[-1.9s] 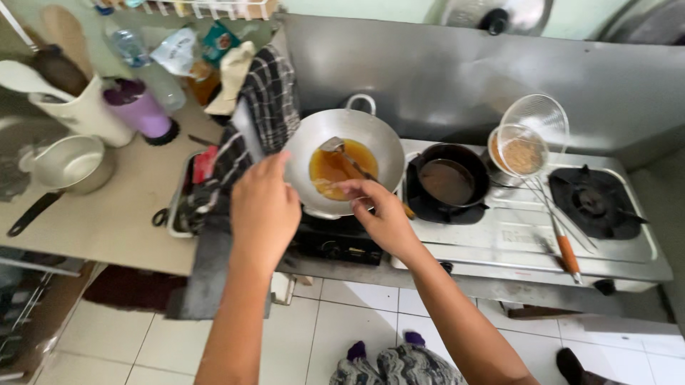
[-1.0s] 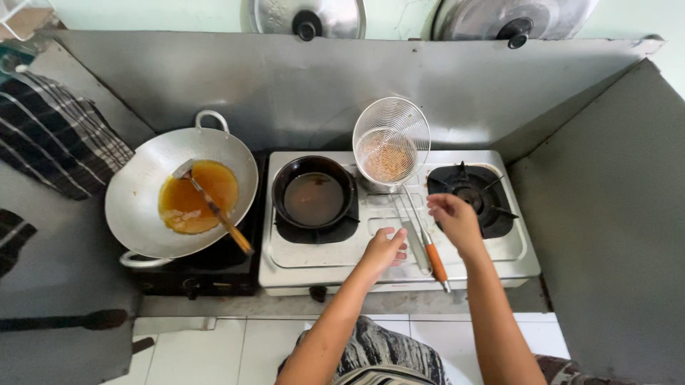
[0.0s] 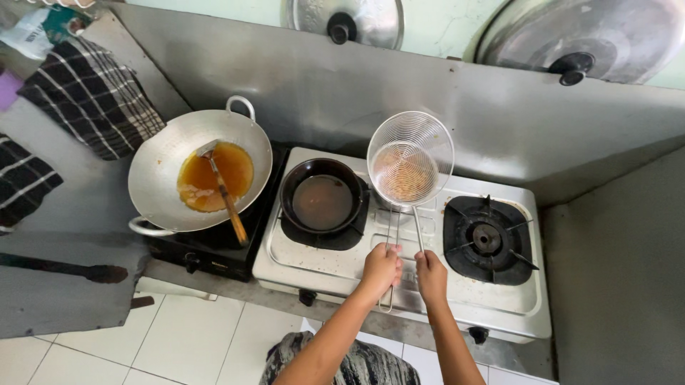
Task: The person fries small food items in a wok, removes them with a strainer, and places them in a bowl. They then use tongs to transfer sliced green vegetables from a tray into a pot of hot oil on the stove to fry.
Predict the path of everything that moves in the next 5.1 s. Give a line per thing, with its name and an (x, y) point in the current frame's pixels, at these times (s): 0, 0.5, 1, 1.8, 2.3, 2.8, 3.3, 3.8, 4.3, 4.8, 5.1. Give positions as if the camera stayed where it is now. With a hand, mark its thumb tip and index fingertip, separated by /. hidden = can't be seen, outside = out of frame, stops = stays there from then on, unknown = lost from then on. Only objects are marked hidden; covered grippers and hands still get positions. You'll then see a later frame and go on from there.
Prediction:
wire skimmer with orange handle: (411, 156) (363, 142) (258, 97) (218, 115) (203, 133) (186, 137) (183, 166) (177, 181) (180, 190) (173, 192) (175, 196)
small fine-mesh strainer: (404, 173) (365, 163) (263, 153) (145, 158) (150, 160) (128, 163) (129, 158) (149, 161) (172, 164) (177, 163) (183, 165)
left hand: (393, 249)/(400, 251) (332, 249)/(342, 253) (223, 250)/(237, 249) (126, 256)/(144, 252) (126, 257)/(145, 252) (116, 261)/(135, 256) (116, 257)/(138, 250) (135, 256)/(153, 251) (153, 257)/(171, 253) (158, 258)/(175, 254) (159, 259)/(177, 256)
right hand: (420, 255)/(416, 259) (388, 250)/(389, 254) (292, 226)/(296, 226) (233, 225)/(239, 220) (235, 225)/(235, 200) (234, 237)/(227, 204) (231, 247)/(222, 217) (219, 264)/(208, 235) (215, 267)/(206, 239) (199, 267)/(197, 236) (203, 266)/(200, 234)

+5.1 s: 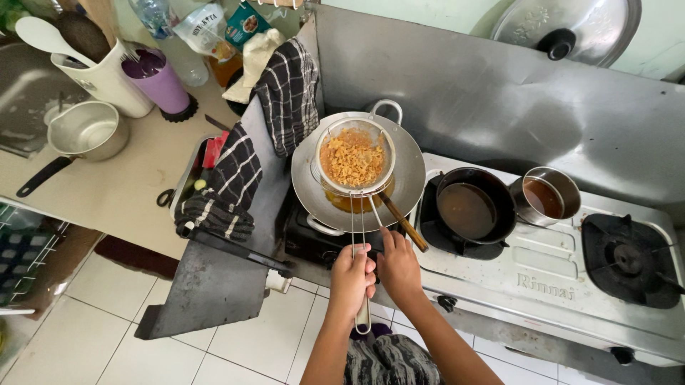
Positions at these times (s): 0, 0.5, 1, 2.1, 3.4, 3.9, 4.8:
wire skimmer with orange handle: (363, 187) (347, 185) (340, 174) (356, 189) hidden hidden hidden
small fine-mesh strainer: (355, 156) (364, 156) (374, 151) (361, 123) (5, 157) (2, 159) (74, 263)
left hand: (363, 248)/(370, 247) (372, 249)/(379, 254) (373, 256)/(385, 259) (431, 282)/(406, 248) (60, 308)/(82, 275) (28, 301)/(64, 255) (71, 382)/(101, 349)
right hand: (380, 258)/(383, 227) (379, 243)/(359, 242) (391, 226)/(382, 230) (404, 228)/(394, 235) (68, 255)/(68, 261) (44, 254)/(46, 265) (73, 341)/(72, 352)

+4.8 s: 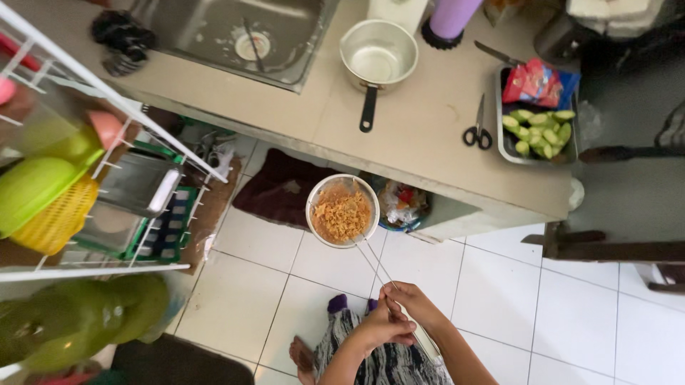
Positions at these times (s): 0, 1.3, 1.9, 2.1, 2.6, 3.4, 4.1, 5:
small fine-mesh strainer: (342, 211) (413, 197) (406, 201) (415, 200) (405, 201) (406, 205) (401, 209) (375, 225)
left hand: (412, 326)/(390, 296) (402, 271)/(401, 260) (402, 277)/(404, 263) (402, 279)/(404, 269) (389, 285)/(392, 271) (392, 280)/(398, 266) (395, 291)/(403, 272) (397, 289)/(397, 284)
right hand: (387, 287)/(383, 299) (409, 248)/(419, 234) (409, 244)/(406, 247) (419, 243)/(412, 250) (414, 244)/(411, 251) (417, 250)/(415, 258) (414, 258)/(411, 265) (397, 282)/(404, 293)

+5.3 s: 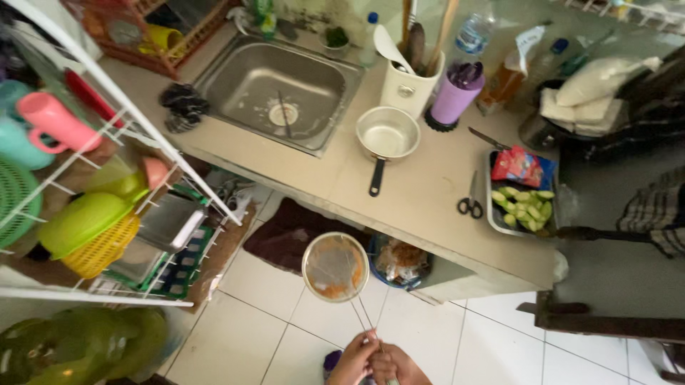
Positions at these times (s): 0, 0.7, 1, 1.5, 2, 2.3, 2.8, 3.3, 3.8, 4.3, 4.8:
small fine-mesh strainer: (336, 267) (298, 133) (287, 112) (281, 102) (277, 114) (286, 122) (289, 112) stops
left hand: (375, 336)/(379, 327) (328, 209)/(331, 203) (318, 173)/(320, 167) (295, 150)/(299, 153) (278, 153)/(282, 157) (265, 149)/(269, 142) (217, 126)/(219, 114) (214, 133)/(217, 123) (277, 129)/(282, 127) (400, 178)/(408, 174) (463, 216)/(468, 214)
right hand: (378, 340)/(387, 355) (332, 209)/(337, 216) (320, 168)/(322, 174) (293, 146)/(287, 150) (282, 150)/(277, 159) (287, 155)/(288, 167) (246, 129)/(247, 124) (262, 140)/(264, 143) (327, 156)/(326, 154) (445, 213)/(442, 210) (498, 234)/(496, 232)

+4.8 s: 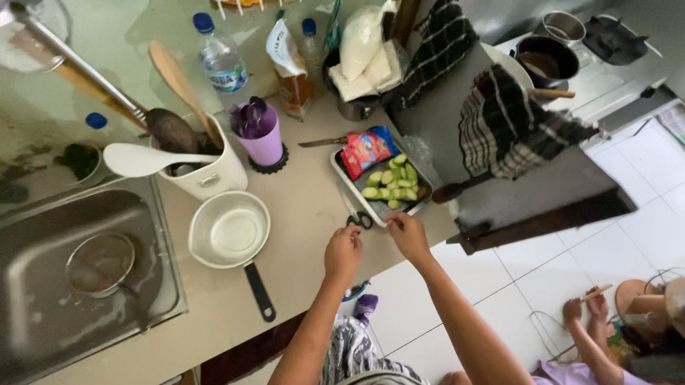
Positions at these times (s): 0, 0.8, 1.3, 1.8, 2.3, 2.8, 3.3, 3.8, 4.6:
black-handled scissors: (355, 215) (355, 210) (347, 200) (403, 195) (422, 210) (428, 233) (458, 229) (458, 211) hidden
metal tray of sliced green vegetables: (382, 176) (382, 176) (382, 176) (382, 176) (373, 182) (383, 203) (389, 214) stops
left hand: (356, 238)/(358, 231) (369, 229)/(361, 214) (363, 199)/(349, 195) (393, 196)/(390, 189) (385, 234)/(384, 224) (388, 257)/(389, 250) (395, 268)/(398, 263) (394, 268)/(397, 260) (385, 261)/(372, 244)
right hand: (391, 222)/(388, 219) (375, 220)/(373, 215) (371, 227)/(363, 202) (399, 205)/(393, 185) (419, 219)/(413, 201) (427, 246)/(423, 224) (448, 244)/(453, 223) (455, 219)/(465, 210) (448, 214)/(450, 198)

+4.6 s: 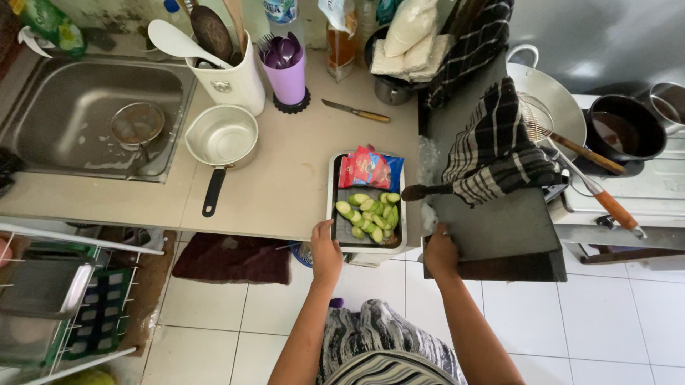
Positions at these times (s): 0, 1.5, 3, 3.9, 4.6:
red and blue packet: (370, 170) (349, 172) (392, 166) hidden (476, 208)
metal tray of sliced green vegetables: (367, 202) (346, 205) (314, 202) (359, 149) (628, 157)
left hand: (335, 241)/(331, 220) (308, 237)/(301, 214) (289, 228)/(279, 227) (310, 188)/(302, 182) (555, 212)/(531, 186)
right hand: (431, 240)/(442, 227) (368, 192)/(381, 175) (388, 183)/(393, 179) (419, 161)/(420, 150) outside/(673, 151)

